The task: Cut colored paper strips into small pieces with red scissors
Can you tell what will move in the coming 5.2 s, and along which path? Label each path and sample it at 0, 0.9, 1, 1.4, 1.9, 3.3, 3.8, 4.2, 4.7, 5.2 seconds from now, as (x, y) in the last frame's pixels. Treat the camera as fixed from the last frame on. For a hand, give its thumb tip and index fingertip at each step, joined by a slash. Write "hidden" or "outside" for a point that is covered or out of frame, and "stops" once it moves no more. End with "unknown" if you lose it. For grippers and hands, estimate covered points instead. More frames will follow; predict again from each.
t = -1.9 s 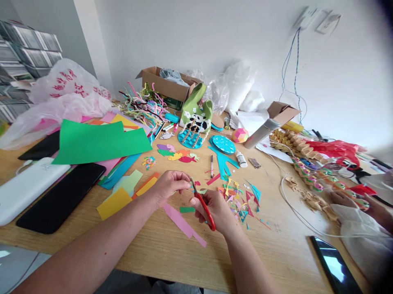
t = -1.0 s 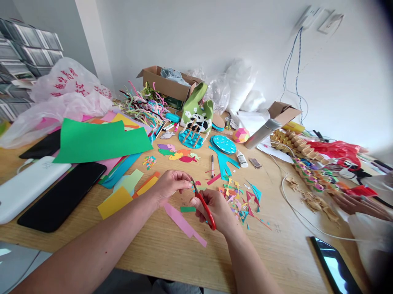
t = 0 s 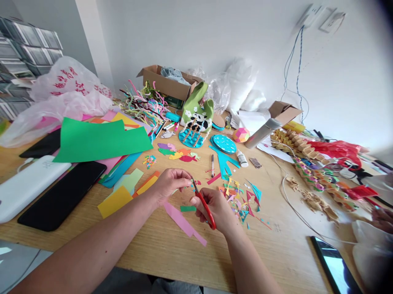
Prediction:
red scissors: (203, 204) (203, 205) (203, 205) (203, 204) (204, 201) (232, 186) (253, 184) (260, 188) (257, 193) (243, 182)
small light green paper piece: (191, 183) (191, 183) (191, 184) (191, 183) (192, 183) hidden (173, 191) stops
left hand: (193, 183)/(191, 184) (192, 184)/(191, 183) (192, 183)/(190, 183) (192, 184)/(190, 182) (193, 180)/(188, 179) (179, 178)/(180, 182) (175, 170)/(179, 166) (178, 170)/(180, 166) (178, 171)/(180, 168) (176, 168)/(179, 164)
right hand: (186, 201)/(198, 207) (186, 200)/(197, 207) (186, 200)/(198, 208) (186, 200)/(198, 207) (189, 197)/(202, 204) (217, 178)/(223, 182) (236, 180)/(242, 181) (247, 190)/(249, 187) (249, 195)/(251, 195) (234, 181)/(241, 183)

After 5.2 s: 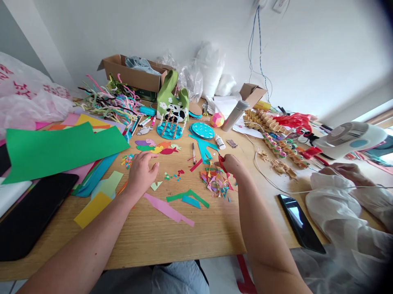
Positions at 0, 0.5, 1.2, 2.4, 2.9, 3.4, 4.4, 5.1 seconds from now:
red scissors: (222, 163) (222, 163) (223, 167) (188, 163) (184, 177) (198, 187) (219, 209) (198, 172)
yellow paper scrap: hidden hidden hidden (160, 165) (151, 156) (167, 168) (186, 175) (180, 183)
left hand: (156, 163)/(158, 158) (157, 164)/(160, 160) (159, 165)/(162, 162) (174, 171)/(175, 161) (166, 163)/(166, 154) (175, 175)/(179, 164) (180, 191)/(186, 180) (171, 186)/(178, 181)
right hand: (215, 164)/(221, 164) (219, 164)/(220, 165) (218, 171)/(220, 170) (171, 161)/(182, 162) (170, 174)/(180, 173) (181, 189)/(194, 194) (202, 209)/(218, 210) (198, 171)/(195, 169)

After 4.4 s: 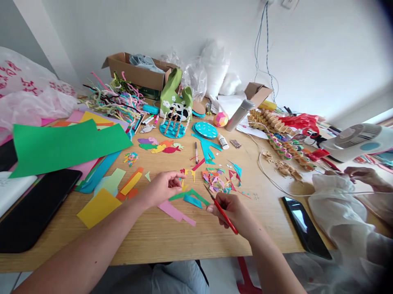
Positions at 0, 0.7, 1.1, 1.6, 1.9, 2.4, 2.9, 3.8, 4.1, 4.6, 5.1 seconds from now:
red scissors: (221, 210) (200, 172) (190, 171) (191, 170) (193, 169) (188, 171) (199, 168) (194, 177) (194, 178) (201, 173) (186, 185)
yellow paper scrap: (189, 174) (182, 182) stops
left hand: (182, 190)/(188, 179) (172, 184)/(180, 180) (171, 185)/(179, 183) (169, 182)/(180, 181) (169, 182)/(178, 184) (169, 182)/(178, 183) (174, 182)/(180, 181) (175, 180)/(179, 183) (175, 180)/(179, 183) (177, 182)/(180, 183) (174, 179)/(177, 182)
right hand: (203, 209)/(220, 211) (200, 171)/(197, 168) (189, 170)/(187, 166) (192, 169)/(188, 166) (194, 168)/(190, 165) (186, 170)/(186, 168) (197, 168)/(194, 165) (196, 176)/(197, 174) (196, 176)/(197, 175) (203, 173)/(202, 174) (185, 183)/(189, 188)

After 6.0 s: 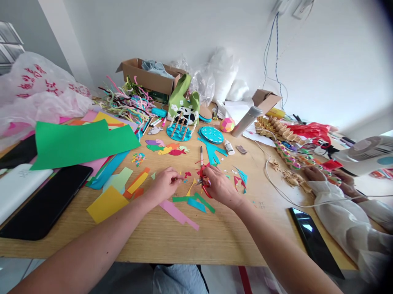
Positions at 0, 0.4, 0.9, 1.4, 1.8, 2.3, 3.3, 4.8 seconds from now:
red scissors: (203, 180) (200, 172) (200, 176) (193, 189) (190, 193) stops
yellow paper scrap: (193, 185) (193, 185) (187, 179) (181, 166) stops
left hand: (180, 179)/(184, 181) (184, 176)/(186, 174) (188, 183)/(182, 180) (182, 172)/(180, 172) (182, 172)/(180, 171) (183, 174)/(182, 175) stops
right hand: (203, 179)/(203, 181) (187, 172)/(192, 173) (187, 177)/(192, 176) (180, 184)/(189, 187) (175, 187)/(185, 196) stops

